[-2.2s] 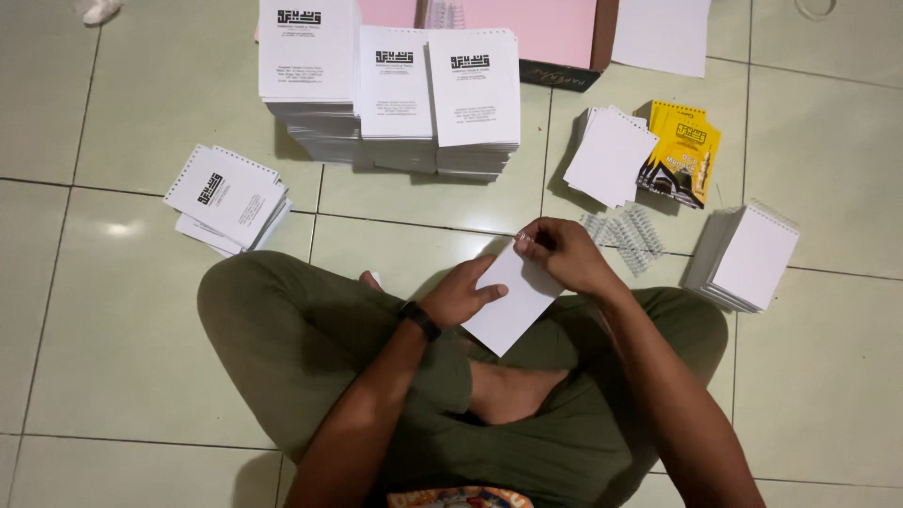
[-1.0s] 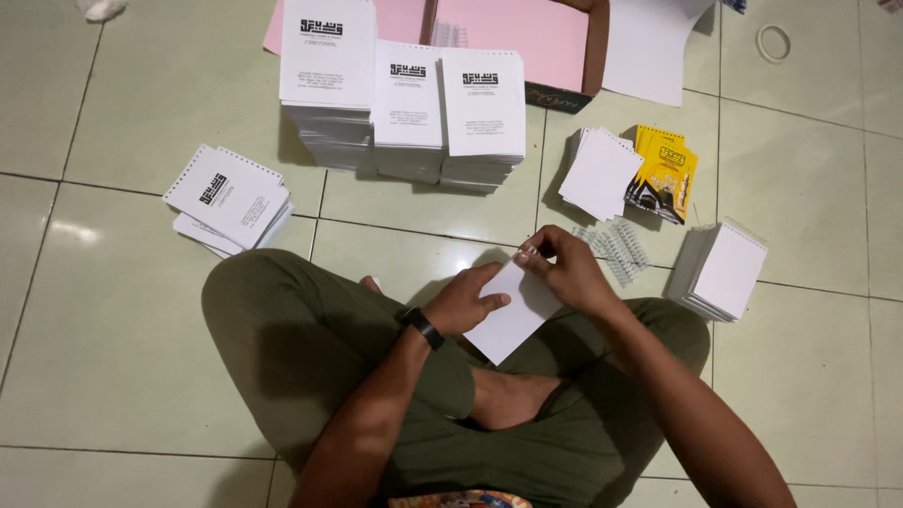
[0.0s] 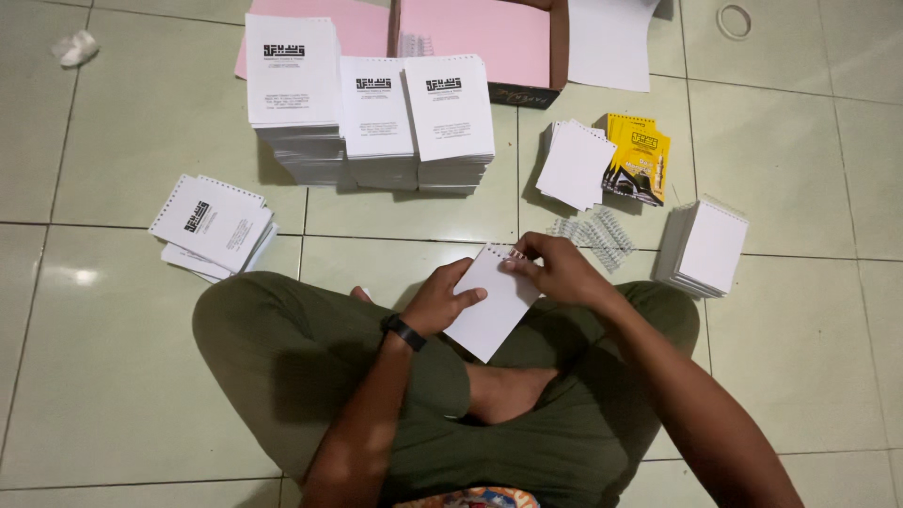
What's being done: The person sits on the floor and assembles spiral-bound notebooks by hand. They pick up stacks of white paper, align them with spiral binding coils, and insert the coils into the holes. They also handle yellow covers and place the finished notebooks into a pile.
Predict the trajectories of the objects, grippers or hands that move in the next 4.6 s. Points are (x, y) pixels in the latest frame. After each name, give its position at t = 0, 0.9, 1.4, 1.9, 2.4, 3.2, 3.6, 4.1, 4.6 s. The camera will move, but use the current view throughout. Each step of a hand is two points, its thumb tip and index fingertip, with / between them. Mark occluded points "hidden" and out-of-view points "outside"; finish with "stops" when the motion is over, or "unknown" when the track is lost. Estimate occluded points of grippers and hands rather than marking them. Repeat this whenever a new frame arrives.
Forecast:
white spiral notebook: (492, 303) (490, 299) (492, 300) (491, 300) (498, 303) (517, 332) (525, 353) (564, 380) (558, 383)
left hand: (487, 292)/(485, 286) (486, 286)/(485, 278) (488, 285)/(484, 281) (490, 288)/(488, 279) (492, 292)/(491, 285) (499, 332)/(503, 318) (480, 374)/(506, 347) (523, 389)/(537, 364) (499, 404)/(541, 371)
right hand: (506, 266)/(515, 264) (521, 271)/(534, 271) (528, 268)/(536, 271) (525, 278)/(540, 274) (525, 290)/(542, 275) (532, 337)/(540, 323) (550, 366)/(544, 306) (601, 412)/(593, 355) (612, 398)/(590, 362)

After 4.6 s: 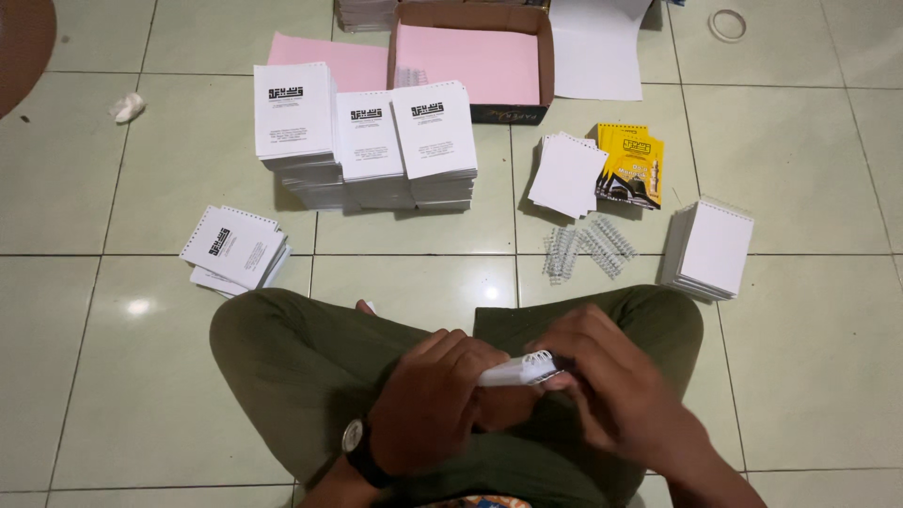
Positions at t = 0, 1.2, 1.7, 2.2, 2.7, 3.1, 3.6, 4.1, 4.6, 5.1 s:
white spiral notebook: (514, 373) (494, 381) (507, 377) (481, 342) (494, 312) (506, 332) (508, 335) (506, 336) (492, 322) (498, 328)
left hand: (467, 398)/(504, 364) (477, 382)/(469, 375) (478, 384)/(460, 379) (437, 297)/(509, 299) (459, 287)/(520, 285) (465, 278)/(500, 247) (457, 282)/(504, 250) (457, 285)/(506, 251) (449, 269)/(476, 256) (447, 272)/(493, 247)
right hand: (550, 380)/(535, 349) (507, 365)/(531, 346) (536, 370)/(544, 360) (503, 394)/(521, 302) (530, 367)/(516, 348) (549, 351)/(538, 338) (551, 348)/(543, 356) (549, 354)/(527, 341) (502, 392)/(491, 328) (548, 351)/(531, 351)

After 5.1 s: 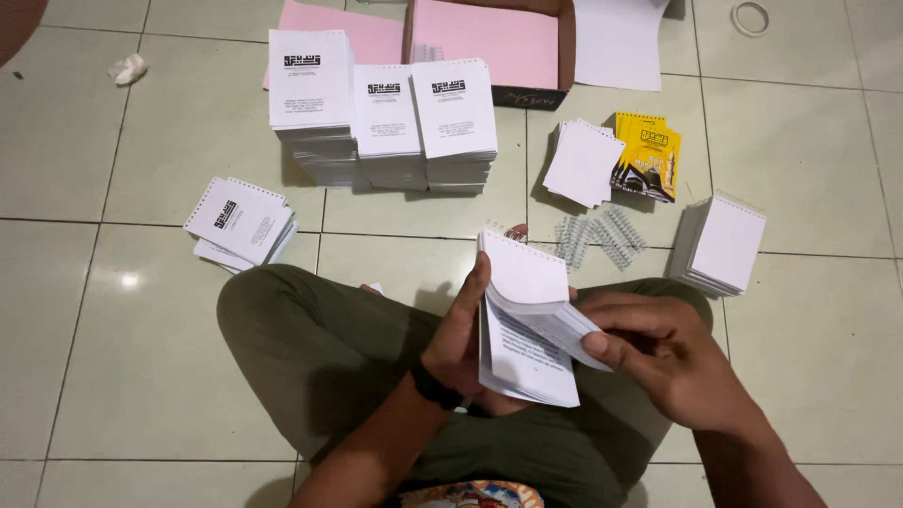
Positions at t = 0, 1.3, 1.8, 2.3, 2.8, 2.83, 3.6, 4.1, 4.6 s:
white spiral notebook: (529, 313) (524, 285) (541, 301) (547, 306) (549, 308) (549, 308) (523, 351) (653, 279) (751, 233)
left hand: (479, 255)/(524, 231) (471, 238)/(540, 278) (487, 242)/(529, 225) (477, 251)/(539, 222) (479, 254)/(537, 225) (479, 254)/(537, 225) (507, 325)/(567, 335) (634, 304)/(615, 290) (738, 243)/(679, 221)
right hand: (583, 339)/(564, 338) (573, 343)/(557, 303) (592, 341)/(576, 323) (596, 361)/(582, 334) (598, 352)/(576, 339) (598, 350)/(577, 343) (564, 314)/(574, 319) (659, 300)/(661, 288) (771, 238)/(788, 246)

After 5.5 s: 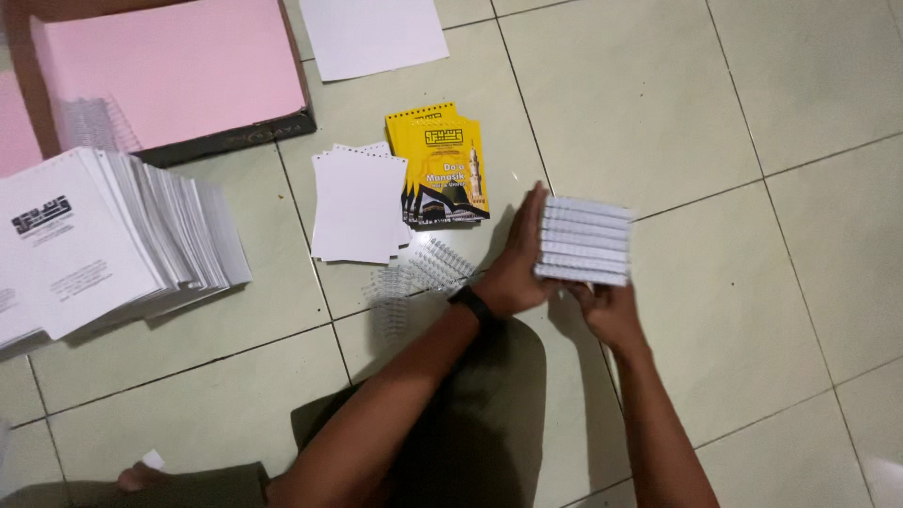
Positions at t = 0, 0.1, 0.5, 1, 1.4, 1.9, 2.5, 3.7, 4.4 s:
white spiral notebook: (581, 275) (574, 268) (592, 259) (583, 234) (564, 239) stops
stack of bound white notebooks: (584, 237) (579, 230) (589, 224) (572, 236) (553, 249) stops
block of printed punched pages: outside outside outside outside outside outside outside (255, 332) (247, 380)
left hand: (563, 285)/(537, 183) (560, 284)/(535, 188) (601, 249)/(546, 186) (527, 314)/(506, 264) outside/(41, 498) outside outside (195, 373)/(195, 355) (214, 393)/(208, 364)
right hand: (563, 278)/(568, 260) (557, 280)/(561, 265) (595, 268)/(606, 253) (589, 239)/(592, 237) (441, 261)/(462, 242) outside outside (280, 341)/(284, 333) (286, 383)/(301, 329)

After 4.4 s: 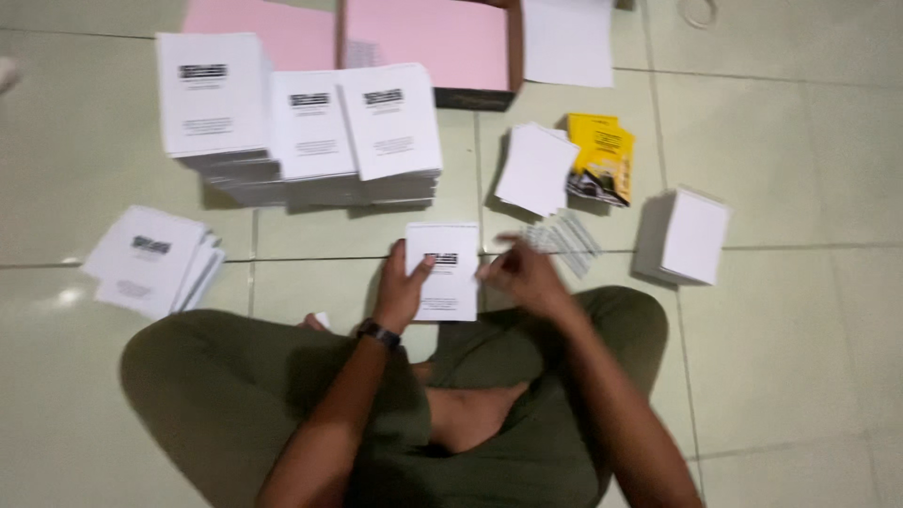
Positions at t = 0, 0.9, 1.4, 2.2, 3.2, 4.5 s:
block of printed punched pages: (442, 271) (455, 282) (432, 264) (446, 278) (446, 275) (446, 231)
yellow printed cover: (602, 165) (605, 162) (465, 264) (448, 273) (447, 271) hidden
blank white punched cover: (538, 171) (538, 171) (538, 171) (539, 167) (511, 212) (445, 240)
left hand: (437, 264)/(426, 247) (444, 272)/(440, 256) (432, 265)/(434, 246) (436, 260)/(430, 247) (425, 261)/(418, 247) (420, 242)/(413, 231)
right hand: (485, 275)/(497, 242) (604, 205)/(598, 198) (468, 314)/(446, 294) (537, 219)/(528, 180) (526, 242)/(527, 240) (446, 249)/(466, 214)

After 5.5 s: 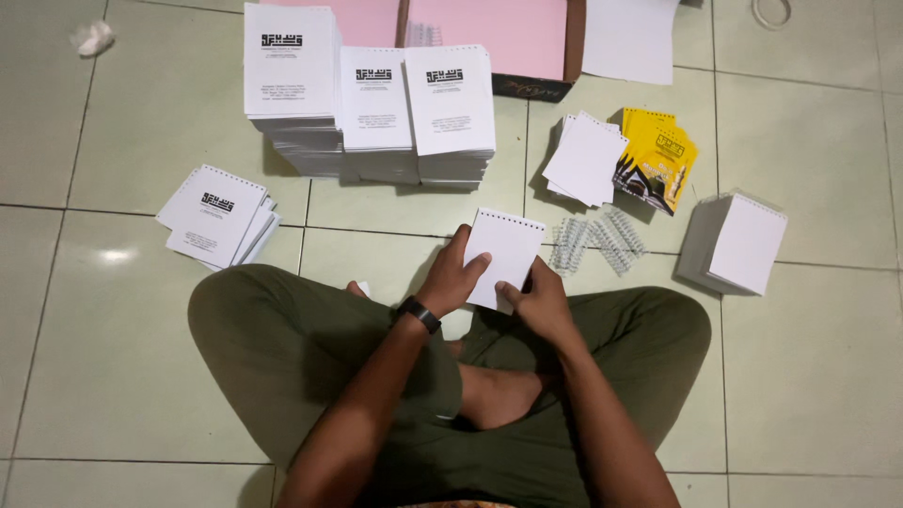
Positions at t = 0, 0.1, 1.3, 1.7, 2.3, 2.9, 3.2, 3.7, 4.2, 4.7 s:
block of printed punched pages: (501, 264) (500, 267) (484, 247) (499, 284) (507, 294) (503, 308) (499, 341) (516, 365) (512, 399) (528, 414)
blank white punched cover: (502, 260) (501, 263) (486, 244) (499, 281) (507, 292) (503, 305) (499, 338) (517, 371) (514, 406) hidden
white wire binding coil: (564, 244) (564, 244) (569, 240) (519, 237) (539, 252) (537, 257) (532, 287) (552, 338) (552, 389) (562, 419)
left hand: (487, 255)/(479, 232) (489, 258)/(474, 234) (478, 240)/(464, 224) (495, 271)/(493, 249) (504, 280)/(506, 264) (492, 296)/(506, 267) (485, 331)/(500, 289) (489, 375)/(512, 336) (470, 426)/(523, 374) (532, 451)/(549, 397)
right hand: (497, 282)/(515, 271) (498, 284)/(512, 272) (576, 243)/(572, 226) (530, 241)/(529, 220) (526, 265)/(531, 255) (515, 268)/(522, 256) (509, 300)/(516, 288) (531, 344)/(536, 332) (543, 401)/(528, 381) (557, 419)/(556, 405)

